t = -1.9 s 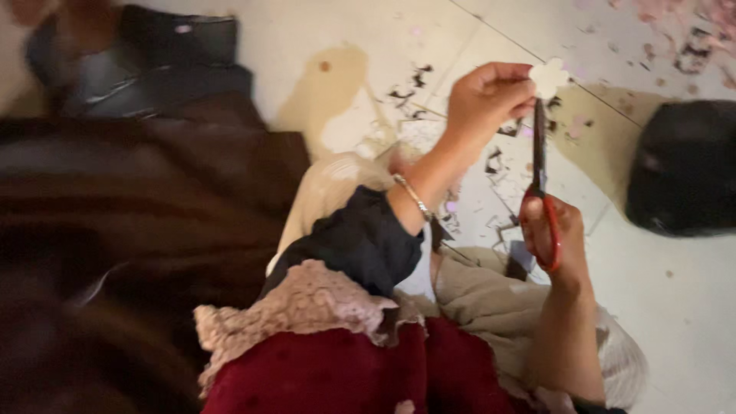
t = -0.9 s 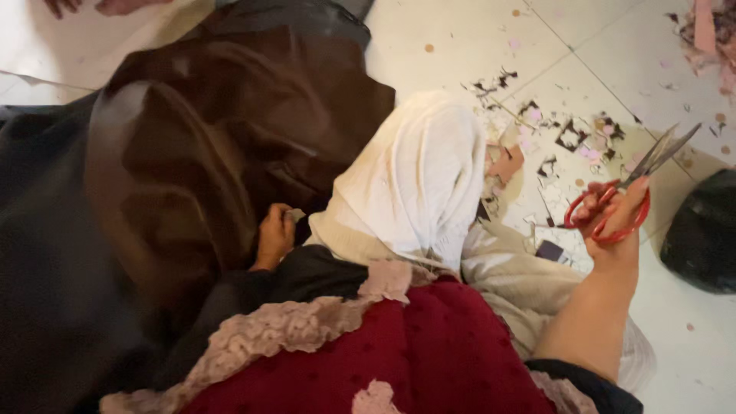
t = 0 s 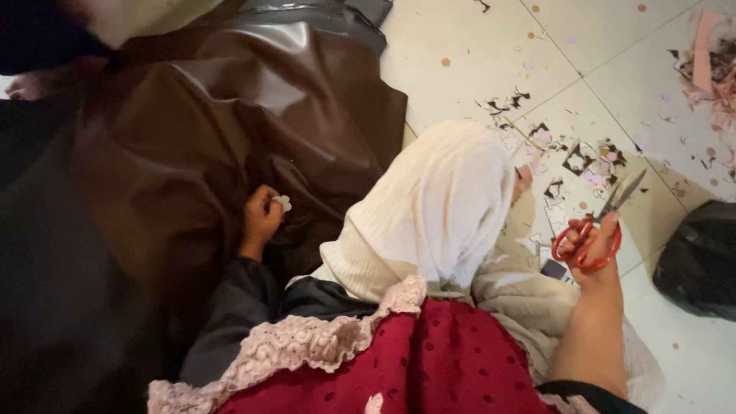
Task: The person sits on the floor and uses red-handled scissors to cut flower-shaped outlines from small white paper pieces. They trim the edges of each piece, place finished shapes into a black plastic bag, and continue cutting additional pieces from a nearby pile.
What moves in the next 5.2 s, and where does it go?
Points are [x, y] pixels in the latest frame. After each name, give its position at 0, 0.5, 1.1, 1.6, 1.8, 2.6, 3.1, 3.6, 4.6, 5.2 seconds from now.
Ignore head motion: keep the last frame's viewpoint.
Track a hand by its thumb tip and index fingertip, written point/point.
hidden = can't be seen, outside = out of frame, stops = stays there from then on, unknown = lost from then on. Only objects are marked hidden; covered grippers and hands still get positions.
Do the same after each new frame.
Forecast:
red-handled scissors: [599, 220] [645, 197] [634, 222] [596, 240] [589, 229] [542, 229] [541, 228] [541, 228] [548, 231] [562, 237]
white flower-shaped cutout: [283, 204] [307, 159] [466, 107] [571, 108] [565, 129] [554, 133] [560, 137] [561, 138] [557, 141] [573, 146]
left hand: [278, 194]/[279, 193] [300, 157]/[305, 155] [463, 114]/[460, 101] [568, 109]/[564, 99] [563, 125]/[562, 115] [551, 139]/[548, 132] [559, 143]/[553, 134] [560, 144]/[557, 135] [547, 143]/[552, 130] [569, 145]/[577, 131]
right hand: [622, 210]/[570, 223] [669, 207]/[607, 204] [667, 226]/[610, 225] [627, 225]/[589, 231] [600, 231]/[561, 230] [524, 236]/[519, 243] [524, 232]/[520, 243] [526, 232]/[522, 252] [530, 239]/[531, 247] [544, 245]/[541, 249]

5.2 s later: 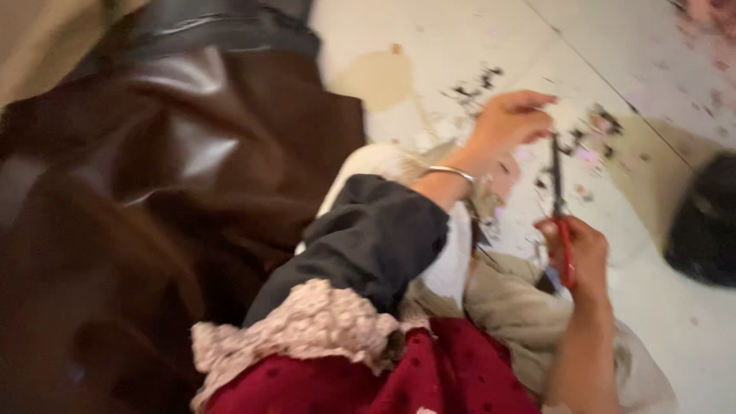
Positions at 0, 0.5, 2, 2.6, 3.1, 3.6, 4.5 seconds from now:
red-handled scissors: [560, 213] [570, 205] [614, 210] stops
white flower-shaped cutout: [560, 115] [569, 105] [579, 193] [573, 191] [566, 190] [560, 187] [542, 193]
left hand: [555, 115]/[563, 96] [563, 108]/[567, 89] [577, 210]/[583, 189] [576, 202]/[579, 183] [570, 202]/[570, 185] [566, 192]/[564, 176] [535, 188]/[538, 179]
right hand: [543, 225]/[540, 228] [560, 219]/[551, 234] [564, 211]/[582, 215] [563, 210]/[580, 211] [564, 210]/[582, 205] [558, 205]/[578, 203] [553, 206]/[576, 204]

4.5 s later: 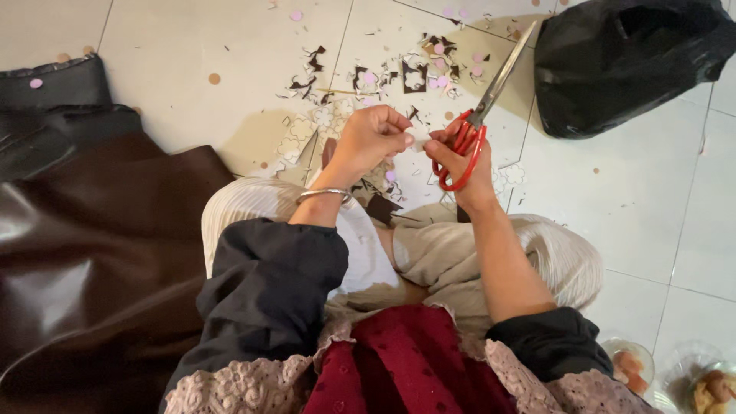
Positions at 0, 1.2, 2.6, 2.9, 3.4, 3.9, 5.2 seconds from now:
red-handled scissors: [477, 117] [479, 118] [443, 129] [432, 137] [431, 143] [432, 145] [441, 147]
white flower-shaped cutout: [417, 138] [420, 131] [402, 109] [411, 113] [412, 119] stops
left hand: [410, 136]/[409, 127] [411, 126]/[416, 118] [399, 110]/[400, 92] [405, 107]/[399, 100] [412, 109]/[403, 104] [416, 110]/[405, 106] [420, 115]/[412, 108]
right hand: [431, 144]/[449, 132] [430, 142]/[448, 133] [437, 157]/[415, 146] [445, 179]/[405, 156] [455, 184]/[404, 161] [460, 187]/[409, 168] [474, 185]/[436, 186]

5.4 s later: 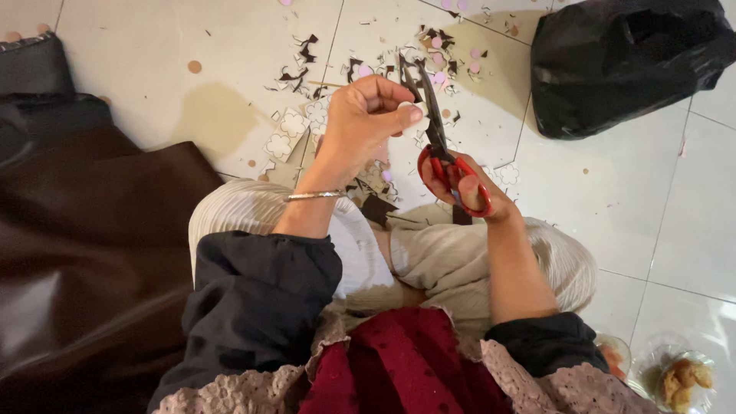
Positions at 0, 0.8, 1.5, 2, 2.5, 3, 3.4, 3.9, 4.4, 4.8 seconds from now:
red-handled scissors: [439, 143] [450, 161] [478, 120] [481, 112] [461, 108] [443, 103] [455, 103] [464, 65] [519, 34] [527, 108]
white flower-shaped cutout: [412, 117] [413, 127] [425, 144] [431, 126] [380, 78] [341, 72] [248, 70] [112, 371] [152, 280] hidden
left hand: [417, 109]/[409, 100] [413, 128]/[382, 118] [426, 152]/[432, 124] [430, 133]/[424, 124] [390, 84]/[376, 62] [349, 72]/[332, 56] [257, 78]/[241, 61] [114, 371]/[102, 373] [153, 280]/[140, 275] [149, 256]/[134, 252]
right hand: [468, 191]/[429, 181] [489, 193]/[447, 195] [431, 153]/[440, 142] [438, 131]/[448, 129] [437, 124]/[442, 123] [427, 112]/[424, 120] [445, 98]/[436, 118] [453, 51]/[442, 81] outside/[490, 41] [553, 54]/[518, 85]

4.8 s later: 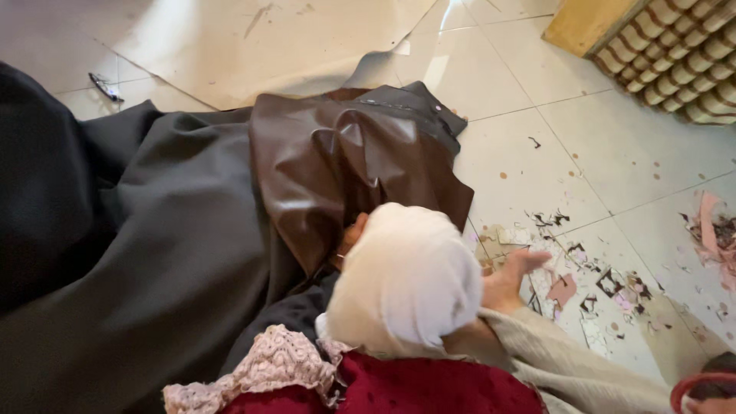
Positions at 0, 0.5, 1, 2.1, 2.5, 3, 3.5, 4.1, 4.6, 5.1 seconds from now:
red-handled scissors: [704, 391] [683, 397] [665, 376] [665, 368] [537, 337] [512, 351] [509, 362] [494, 351] [474, 348] [484, 348]
white flower-shaped cutout: hidden hidden hidden hidden [470, 209] [465, 243] [474, 260] [466, 254] [449, 256] [447, 247]
left hand: [381, 225]/[384, 217] [386, 225]/[388, 218] [391, 217]/[393, 212] outside/[137, 399] [480, 215]/[472, 198] [469, 250]/[463, 231] [480, 268]/[476, 247] [467, 262]/[465, 246] [449, 260]/[446, 246] [448, 251]/[446, 239]
right hand: outside/[706, 370] [732, 375]/[691, 375] [715, 380]/[681, 384] [663, 375]/[622, 367] [528, 351]/[509, 351] [506, 353]/[487, 363] [500, 367]/[488, 384] [485, 362]/[469, 362] [461, 362]/[453, 368] [471, 358]/[461, 364]

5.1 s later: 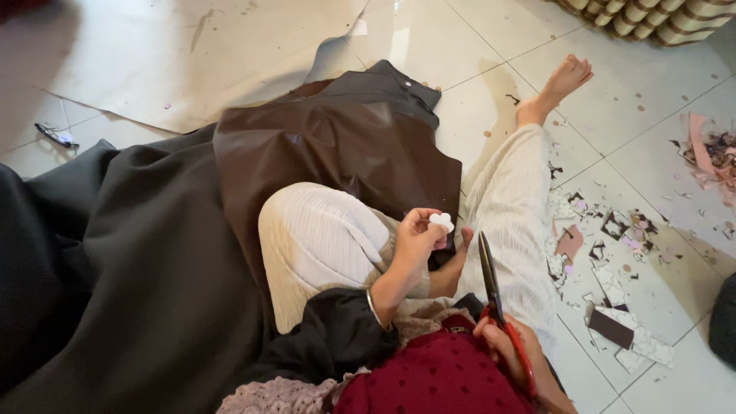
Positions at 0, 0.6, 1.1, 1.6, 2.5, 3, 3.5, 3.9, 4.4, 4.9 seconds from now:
red-handled scissors: [498, 315] [497, 313] [482, 317] [483, 317] [485, 323] [485, 322] [488, 327] [490, 346] [510, 328] [507, 326]
white flower-shaped cutout: [442, 223] [442, 228] [447, 228] [448, 230] [450, 234] [452, 237] [454, 240] [444, 237] [452, 239] [459, 242]
left hand: [444, 227]/[439, 215] [436, 230]/[441, 217] [440, 230]/[443, 217] [443, 232]/[444, 221] [446, 236]/[448, 222] [447, 240]/[452, 225] [449, 244]/[453, 227] [438, 235]/[443, 229] [454, 246]/[453, 231] [459, 250]/[458, 235]
right hand: [487, 328]/[479, 335] [485, 324]/[476, 333] [469, 336]/[473, 344] [471, 337]/[477, 345] [473, 346]/[477, 349] [476, 343]/[480, 352] [477, 347]/[491, 361] [482, 373]/[487, 361] [496, 348]/[505, 348] [491, 344]/[501, 348]

